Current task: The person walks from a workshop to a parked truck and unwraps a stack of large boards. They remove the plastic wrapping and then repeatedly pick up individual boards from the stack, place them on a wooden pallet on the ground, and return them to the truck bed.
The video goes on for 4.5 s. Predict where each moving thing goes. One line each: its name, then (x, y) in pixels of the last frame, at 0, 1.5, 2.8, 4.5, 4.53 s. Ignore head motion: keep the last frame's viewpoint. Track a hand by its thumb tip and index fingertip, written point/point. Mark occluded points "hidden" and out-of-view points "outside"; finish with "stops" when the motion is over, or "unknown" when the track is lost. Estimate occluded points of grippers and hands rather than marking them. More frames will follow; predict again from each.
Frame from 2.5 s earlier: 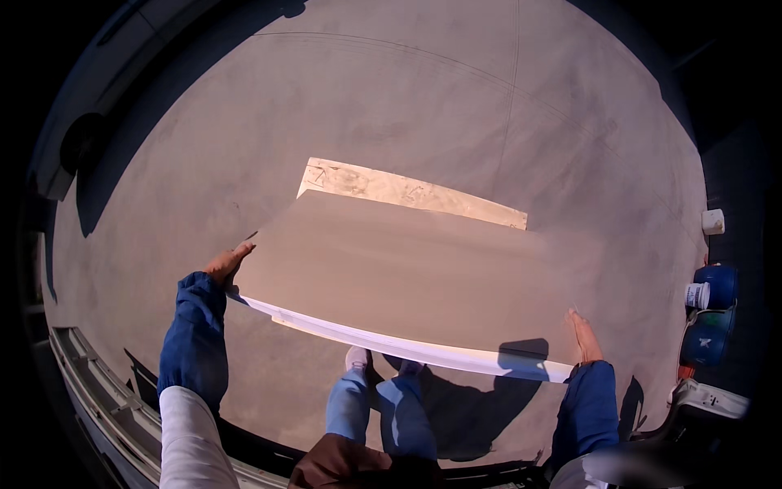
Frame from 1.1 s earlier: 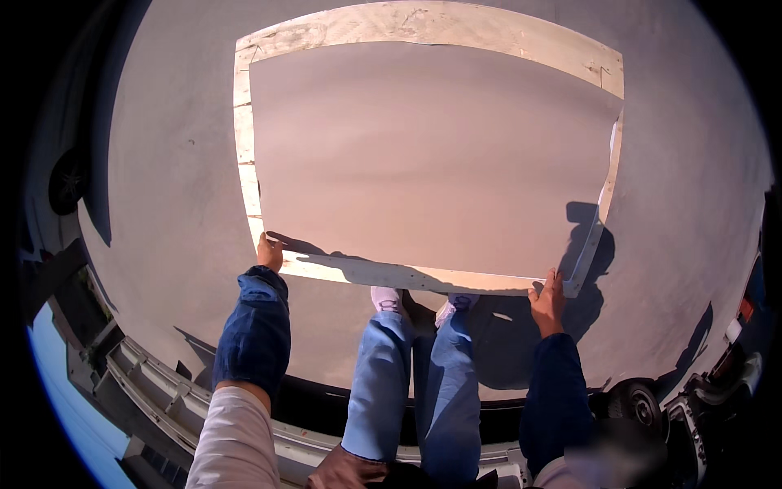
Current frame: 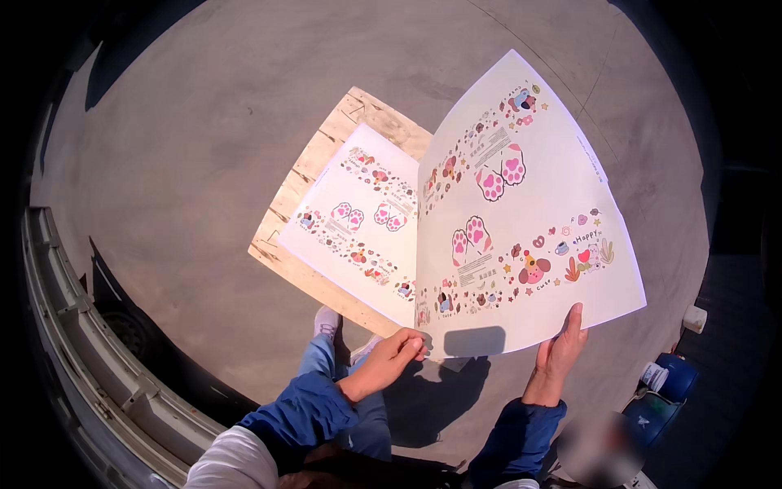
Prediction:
paw-print board with grey back: (507, 214) (419, 298) (513, 298) (393, 268) (392, 267)
left hand: (419, 341)/(426, 343) (349, 317)/(347, 313) (513, 238)/(555, 203) (295, 202)/(289, 203) (292, 202)/(287, 202)
right hand: (578, 306)/(575, 290) (478, 408)/(489, 399) (593, 392)/(595, 382) (459, 349)/(462, 355) (457, 349)/(459, 355)

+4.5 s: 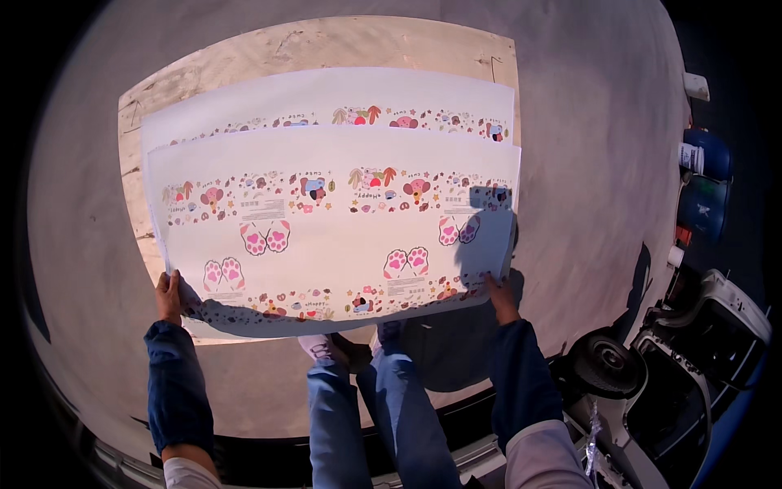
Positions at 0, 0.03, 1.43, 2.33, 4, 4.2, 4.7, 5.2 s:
paw-print board with grey back: (332, 232) (329, 232) (337, 231) (333, 220) (511, 418) stops
left hand: (173, 271)/(174, 271) (170, 273)/(172, 273) (174, 271)/(163, 276) (218, 330)/(223, 337) (270, 315)/(275, 268) (674, 391)/(680, 367) outside outside
right hand: (485, 273)/(493, 272) (483, 274)/(489, 274) (502, 259)/(505, 267) (507, 256)/(511, 256) outside outside unknown

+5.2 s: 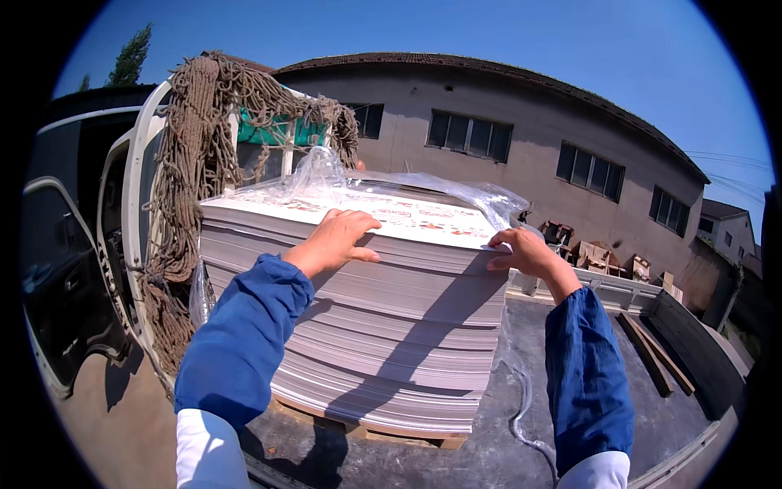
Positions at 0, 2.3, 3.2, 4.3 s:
bundle of paw-print boards: (373, 215) (334, 234) (319, 206) (375, 249)
left hand: (377, 261)/(377, 228) (412, 254)/(384, 237) (384, 226)/(386, 202) (428, 271)/(430, 261)
right hand: (493, 264)/(496, 245) (501, 230)/(508, 230) (458, 221)/(460, 198) (570, 290)/(577, 264)

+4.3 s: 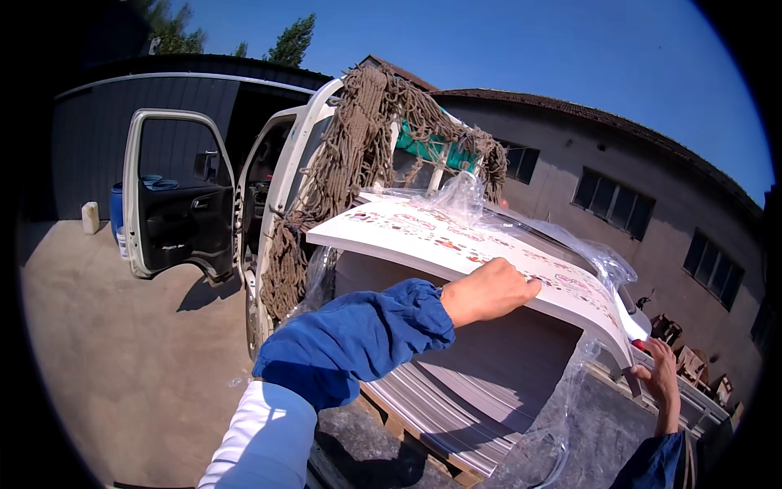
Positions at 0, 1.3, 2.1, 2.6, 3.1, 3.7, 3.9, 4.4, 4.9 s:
bundle of paw-print boards: (483, 254) (462, 257) outside hidden hidden hidden hidden hidden hidden
left hand: (520, 291)/(524, 283) (343, 224)/(349, 244) outside unknown
right hand: (640, 363)/(657, 342) (644, 358)/(633, 381) (545, 420)/(546, 411) outside outside outside/(160, 488) outside/(179, 487) outside/(183, 486) outside

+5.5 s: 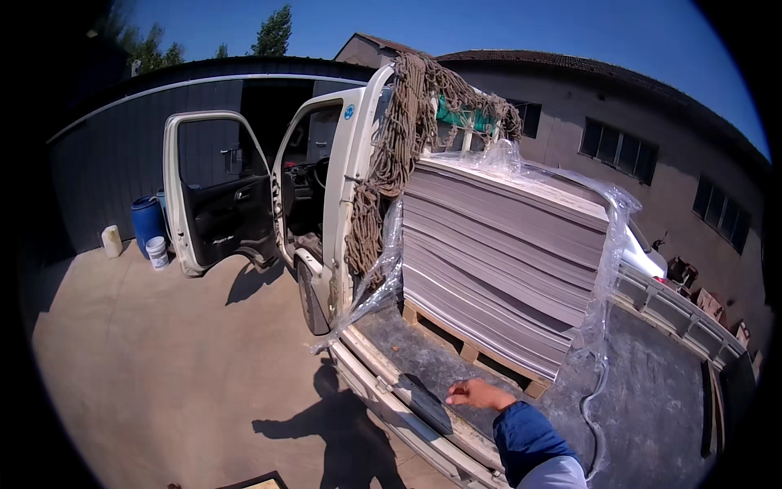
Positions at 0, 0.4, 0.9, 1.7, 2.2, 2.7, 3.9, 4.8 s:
bundle of paw-print boards: (519, 181) (519, 181) (519, 181) (536, 186) (530, 186) (538, 195) (528, 220) (532, 231)
left hand: (207, 488)/(203, 485) (363, 364)/(361, 357) (527, 213)/(531, 189) (547, 202)/(549, 187) (541, 204)/(546, 193) (561, 226)/(572, 212) (425, 175)/(412, 191) (426, 182)/(421, 198)
right hand: (447, 401)/(451, 393) (590, 246)/(599, 226) (595, 232)/(602, 221) (602, 204)/(603, 191) (597, 218)/(601, 210) (635, 251)/(638, 241) (663, 272)/(656, 273) (665, 270)/(657, 283)

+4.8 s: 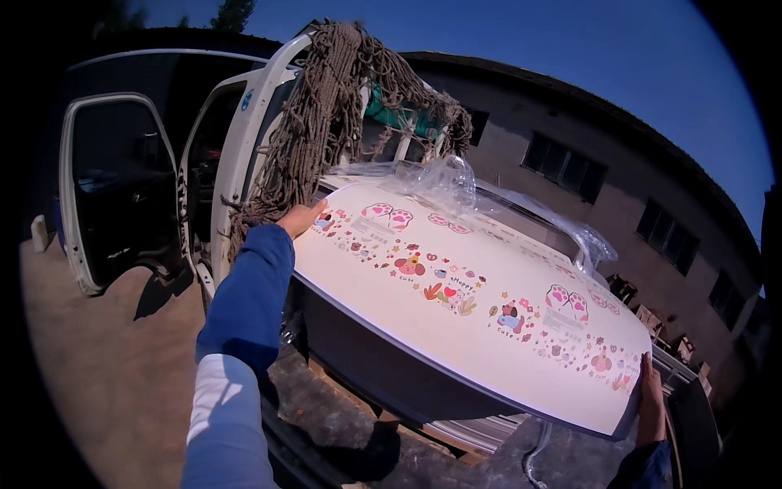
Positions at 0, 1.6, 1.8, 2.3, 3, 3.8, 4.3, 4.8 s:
right hand: (650, 352)/(634, 360) outside outside unknown

